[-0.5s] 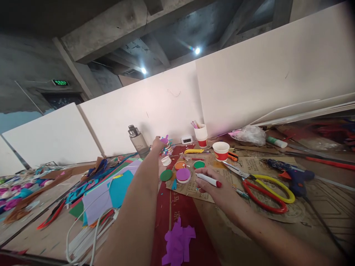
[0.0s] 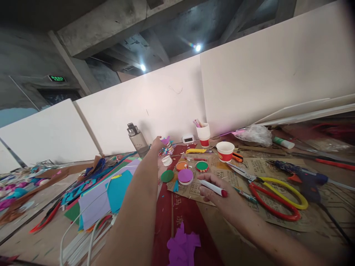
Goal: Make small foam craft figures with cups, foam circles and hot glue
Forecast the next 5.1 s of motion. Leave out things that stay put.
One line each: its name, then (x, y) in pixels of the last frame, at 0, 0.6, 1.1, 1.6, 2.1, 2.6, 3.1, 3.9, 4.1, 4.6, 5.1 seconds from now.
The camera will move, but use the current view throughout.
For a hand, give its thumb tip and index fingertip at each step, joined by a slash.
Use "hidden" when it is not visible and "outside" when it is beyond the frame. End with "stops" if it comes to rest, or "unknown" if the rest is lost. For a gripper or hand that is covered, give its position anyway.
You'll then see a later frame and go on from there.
white marker with red end: (213, 188) (213, 189) (211, 188) (230, 163) (237, 166) (236, 165) (214, 180) (190, 167) (196, 168) (208, 174) (213, 178)
left hand: (168, 147)/(162, 137) (170, 148)/(164, 138) (163, 140)/(157, 138) (193, 146)/(191, 149) (185, 158)/(181, 164) (202, 166)/(201, 171) (212, 176)/(213, 177) (192, 159)/(193, 164) (201, 163)/(201, 167) (214, 174)/(214, 179) (218, 178)/(220, 183)
right hand: (200, 189)/(197, 182) (200, 189)/(196, 182) (200, 189)/(195, 182) (221, 159)/(219, 170) (223, 163)/(219, 162) (224, 164)/(220, 159) (210, 188)/(200, 160) (220, 182)/(219, 184) (220, 183)/(216, 184) (223, 162)/(222, 156) (221, 163)/(219, 156)

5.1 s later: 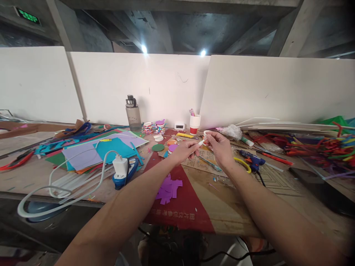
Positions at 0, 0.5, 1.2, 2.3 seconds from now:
left hand: (202, 144)/(201, 151) (202, 143)/(195, 152) (197, 137)/(199, 144) (193, 134)/(196, 140)
right hand: (206, 135)/(205, 134) (203, 138)/(202, 136) (198, 140)/(199, 141) (197, 146)/(194, 143)

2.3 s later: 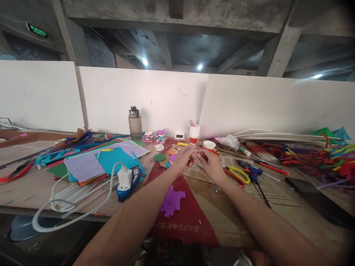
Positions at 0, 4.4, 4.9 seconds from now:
left hand: (195, 145)/(198, 151) (228, 188)/(216, 190) (218, 170)/(207, 177)

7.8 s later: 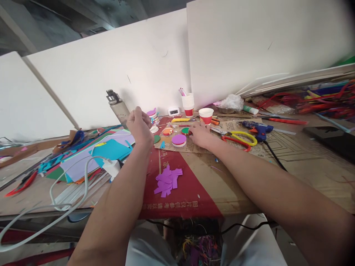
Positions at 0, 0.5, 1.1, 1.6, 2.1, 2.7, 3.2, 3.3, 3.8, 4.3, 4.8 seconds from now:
bright green foam circle: (185, 130) (187, 129) (182, 122) (178, 121) (181, 120) (182, 123) hidden hidden hidden hidden hidden
red cup ring with purple foam circle: (185, 133) (187, 132) (181, 125) (178, 123) (180, 122) (179, 123) (185, 129) (186, 129) (182, 124) stops
left hand: (139, 105)/(143, 120) (143, 106)/(145, 121) (170, 114)/(172, 123) (180, 121)/(179, 124) (179, 121)/(179, 123) (181, 124)/(186, 116) (195, 136)/(189, 119) (196, 136)/(190, 119) (191, 131)/(185, 114) (191, 131)/(188, 121) (189, 126)/(185, 120)
right hand: (191, 136)/(189, 133) (191, 133)/(191, 133) (186, 126)/(186, 126) (186, 124)/(186, 117) (183, 123)/(186, 123) (180, 127)/(183, 127) (187, 121)/(183, 126) (192, 118)/(184, 125) (192, 117)/(181, 122) (193, 116)/(184, 119) (186, 116)/(187, 124)

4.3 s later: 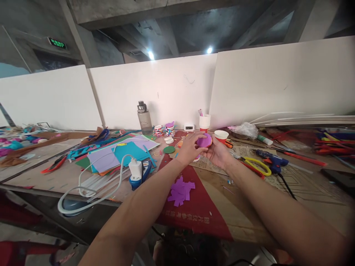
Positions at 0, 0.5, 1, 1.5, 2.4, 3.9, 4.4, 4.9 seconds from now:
bright green foam circle: hidden hidden (209, 148) (206, 159) (206, 165) stops
red cup ring with purple foam circle: (204, 140) (203, 139) (193, 136) (192, 136) (173, 129) (192, 130) (191, 132) (195, 137)
white paper cup bottom: (169, 141) (169, 141) (169, 141) (169, 141) hidden hidden hidden (208, 131)
left hand: (208, 148)/(207, 138) (208, 143)/(205, 137) (189, 129)/(195, 134) (197, 136)/(194, 135) (176, 130)/(174, 127) (191, 131)/(192, 130) (191, 131)/(192, 130) (196, 136)/(195, 136)
right hand: (211, 135)/(202, 136) (205, 134)/(205, 141) (202, 143)/(205, 144) (205, 156)/(203, 153) (203, 156)/(206, 160) unknown

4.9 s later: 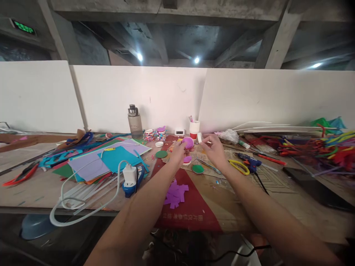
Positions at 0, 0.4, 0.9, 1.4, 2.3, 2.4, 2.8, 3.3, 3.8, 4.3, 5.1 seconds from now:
red cup ring with purple foam circle: (188, 143) (195, 146) (187, 141) (194, 138) (188, 145) (187, 144) (187, 143) stops
white paper cup bottom: (200, 137) (200, 143) (199, 166) (197, 175) stops
scissors with red and yellow handles: (233, 164) (233, 164) (233, 164) (233, 164) (233, 164) (233, 164) (225, 162) (221, 155) (213, 151) (210, 159) (209, 158)
left hand: (189, 141)/(188, 142) (195, 142)/(196, 145) (184, 138)/(188, 140) (194, 140)/(194, 137) (188, 141)/(186, 140) (189, 141)/(185, 140) (189, 141)/(185, 140) (187, 140)/(183, 140) (187, 138)/(185, 139) (186, 136)/(186, 137) (189, 137)/(189, 136)
right hand: (201, 143)/(203, 144) (202, 148)/(204, 149) (201, 171)/(195, 163) (199, 160)/(197, 161) (222, 160)/(220, 157) (218, 156)/(219, 155) (224, 163)/(222, 160) (224, 157)/(221, 150) (205, 156)/(203, 153) (199, 162)/(210, 170) (200, 161)/(207, 168)

